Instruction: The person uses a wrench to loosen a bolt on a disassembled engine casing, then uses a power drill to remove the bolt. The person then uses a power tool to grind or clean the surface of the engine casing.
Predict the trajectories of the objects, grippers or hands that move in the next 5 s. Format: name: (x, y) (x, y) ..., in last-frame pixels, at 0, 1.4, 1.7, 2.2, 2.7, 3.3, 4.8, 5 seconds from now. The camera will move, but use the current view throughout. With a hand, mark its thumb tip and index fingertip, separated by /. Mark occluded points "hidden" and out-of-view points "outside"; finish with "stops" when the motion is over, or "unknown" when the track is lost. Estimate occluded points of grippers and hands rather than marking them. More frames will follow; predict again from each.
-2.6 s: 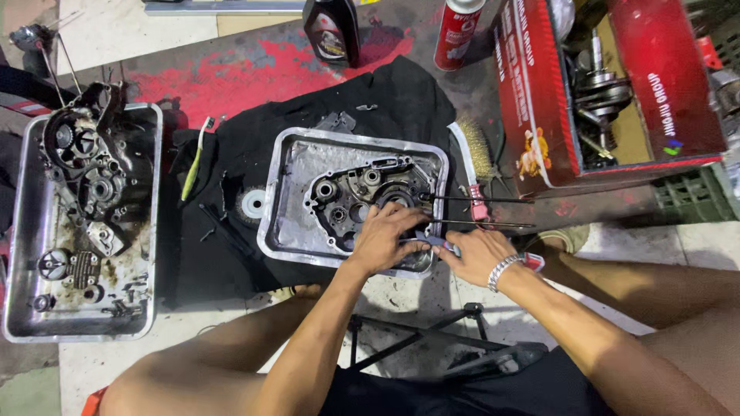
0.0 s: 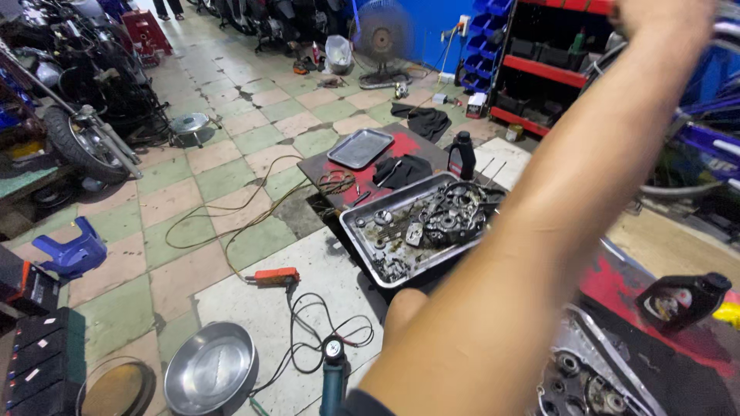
engine casing half with long studs: (584, 387) (622, 391) (628, 388) (637, 383) (642, 385) (649, 384) (674, 382) (674, 382)
left hand: (709, 278)/(721, 230) outside outside outside outside outside (547, 305)/(551, 312) (538, 302)/(540, 304)
right hand: (590, 376)/(615, 382) outside outside outside outside outside outside outside

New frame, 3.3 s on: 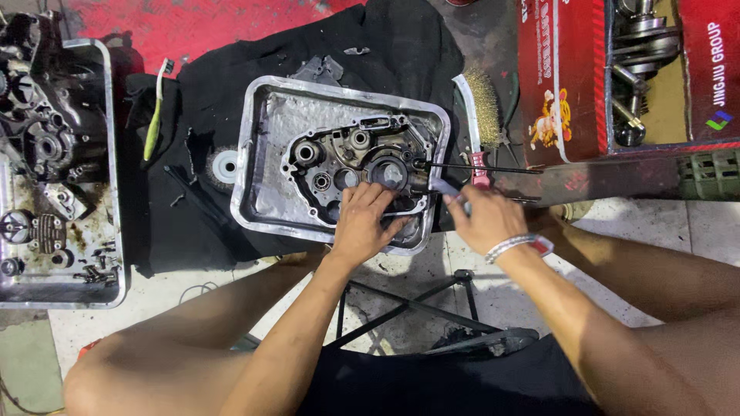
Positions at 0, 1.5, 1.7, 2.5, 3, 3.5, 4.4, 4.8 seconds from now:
teal and red utility knife: (465, 205) (446, 235) (449, 231) (461, 259) (458, 91) (434, 29) stops
engine casing half with long studs: (360, 170) (348, 182) stops
left hand: (406, 223)/(396, 193) (258, 177)/(274, 166) (255, 175)/(265, 163) (244, 167)/(303, 150) (287, 170)/(323, 163) (216, 199)/(201, 189) (181, 225)/(253, 180) (190, 217)/(255, 166)
right hand: (446, 198)/(463, 207) (421, 227)/(428, 229) (427, 222)/(433, 225) (443, 210)/(437, 220) (459, 107)/(460, 92) (369, 125)/(371, 101) (241, 129)/(285, 142) (234, 146)/(246, 142)

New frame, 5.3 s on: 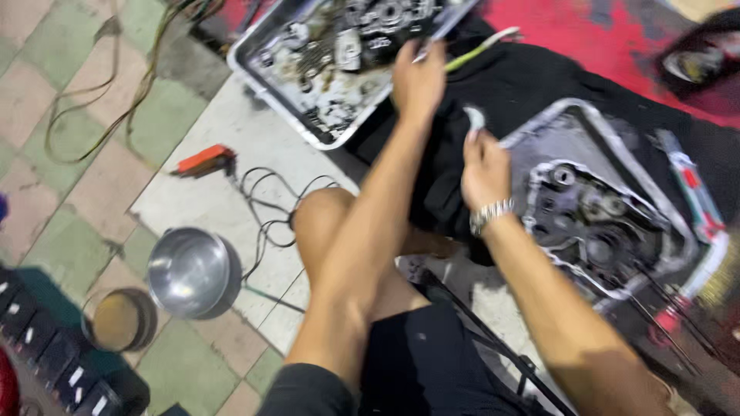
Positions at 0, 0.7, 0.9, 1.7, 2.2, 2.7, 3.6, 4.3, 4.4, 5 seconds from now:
teal angle grinder: hidden (322, 261) (278, 239) (734, 346) outside (641, 386) (620, 353) (610, 340) (615, 344) (609, 338)
engine casing half with long studs: (595, 226) (595, 226) (595, 226) (595, 226) (595, 226) (595, 226) (630, 236) (628, 237) (627, 236) (622, 235)
large black cloth: (486, 98) (524, 99) stops
left hand: (437, 34)/(424, 39) (342, 276)/(328, 277) (291, 277)/(276, 262) (649, 393)/(687, 327) outside/(670, 415) (516, 255)/(529, 210) (541, 222)/(553, 201) (538, 218)/(554, 203) stops
right hand: (470, 131)/(463, 136) (476, 198)/(470, 193) (525, 251)/(518, 239) (707, 402)/(700, 330) outside/(688, 378) (613, 366)/(648, 367) (588, 353)/(638, 355) (583, 347)/(635, 342) (585, 348)/(633, 344) (581, 350)/(643, 336)

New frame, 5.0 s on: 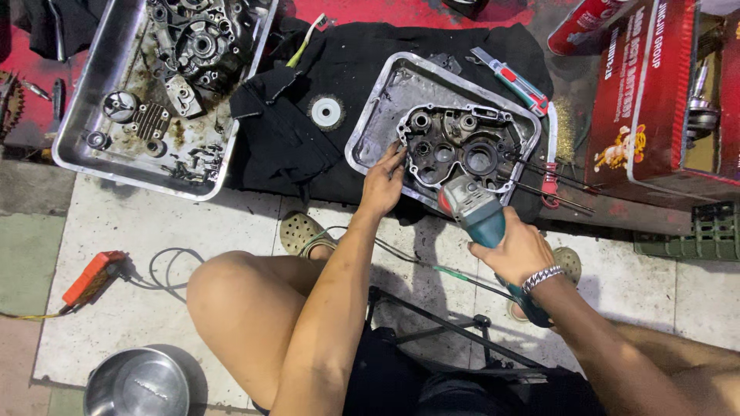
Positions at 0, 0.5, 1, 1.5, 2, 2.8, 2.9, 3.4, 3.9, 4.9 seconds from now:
teal angle grinder: (488, 229) (490, 228) (502, 223) (488, 223) (497, 217) (482, 209) (481, 209) (481, 209) (498, 215) (533, 239)
engine casing half with long studs: (458, 148) (460, 143) (460, 146) (461, 145) (453, 136) (453, 136) (453, 136) (453, 136) (458, 138) (444, 155)
left hand: (401, 167)/(407, 146) (403, 165)/(409, 142) (402, 166)/(406, 145) (403, 165)/(408, 143) (499, 228)/(490, 237) (494, 212)/(478, 225) (495, 212)/(478, 226) (494, 210)/(487, 220) (408, 119)/(403, 90) (384, 151)/(380, 135)
right hand: (474, 250)/(508, 214) (475, 250)/(504, 215) (485, 245)/(515, 216) (473, 243)/(502, 212) (496, 233)/(516, 217) (476, 224)/(502, 206) (480, 221)/(503, 205) (480, 225)/(504, 203) (481, 237)/(509, 210) (516, 251)/(544, 234)

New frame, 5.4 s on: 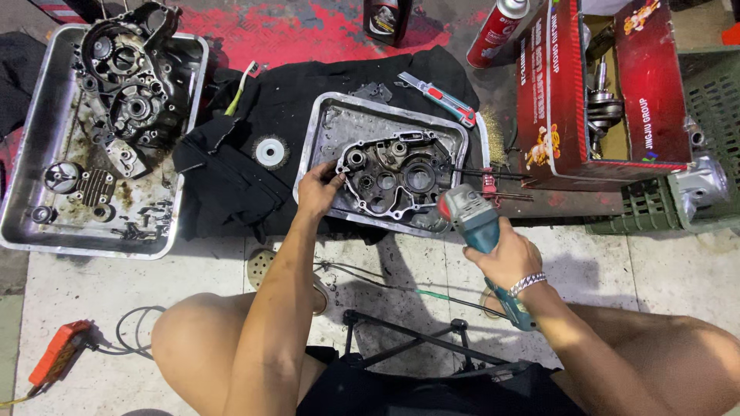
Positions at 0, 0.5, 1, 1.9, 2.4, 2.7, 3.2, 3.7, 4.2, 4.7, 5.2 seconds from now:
teal angle grinder: (482, 236) (460, 240) (454, 231) (448, 220) (433, 236) (443, 237) (420, 235) (412, 223) (401, 218) (391, 211) (390, 203)
left hand: (343, 178)/(337, 163) (345, 177)/(341, 162) (347, 178)/(341, 164) (349, 179)/(342, 165) (347, 178)/(341, 164) (349, 177)/(342, 163) (341, 167)/(342, 166) (330, 156)/(336, 166) (328, 152)/(339, 164) (326, 149)/(339, 168) (315, 149)/(347, 160)
right hand: (467, 255)/(493, 234) (449, 258)/(477, 228) (444, 253)/(471, 217) (435, 241)/(457, 215) (426, 259)/(447, 222) (435, 260)/(456, 223) (413, 256)/(435, 215) (406, 247)/(425, 202) (395, 242)/(416, 195) (383, 234)/(405, 190) (382, 228)/(400, 188)

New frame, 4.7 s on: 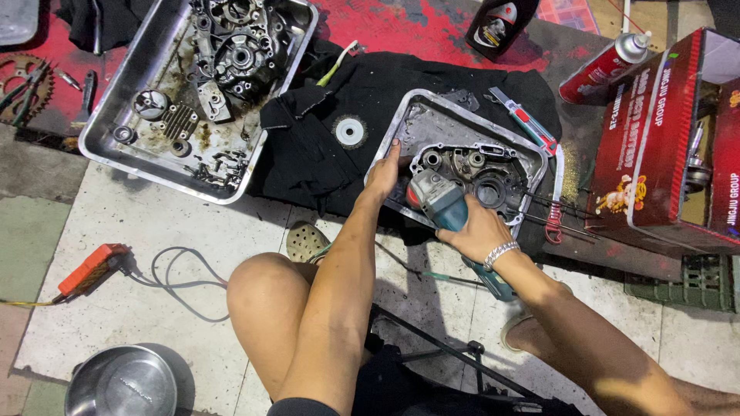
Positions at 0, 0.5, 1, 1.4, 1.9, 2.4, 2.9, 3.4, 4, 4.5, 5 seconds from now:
teal angle grinder: (452, 215) (453, 207) (515, 264) (517, 273) (510, 268) (500, 266) (496, 266) (498, 270) (513, 272) (513, 274) (504, 273)
medium steel tray: (457, 171) (456, 171) (455, 173) (438, 172) (439, 183) (441, 183) (439, 183) (440, 184) (438, 184) (439, 186) (442, 189)
left hand: (395, 140)/(397, 161) (386, 137)/(408, 156) (392, 142)/(396, 159) (381, 180)/(382, 183) (403, 216)/(399, 214) (407, 214)/(406, 213) (407, 216)/(404, 214) (407, 217)/(404, 214) (405, 217)/(403, 214) (422, 234)/(421, 234) (414, 222)/(411, 220)
right hand: (441, 235)/(469, 198) (441, 229)/(464, 195) (501, 286)/(527, 257) (500, 291)/(525, 275) (493, 286)/(519, 267) (486, 285)/(515, 255) (486, 285)/(514, 250) (488, 291)/(514, 259) (499, 290)/(525, 261) (497, 294)/(524, 266) (492, 291)/(521, 260)

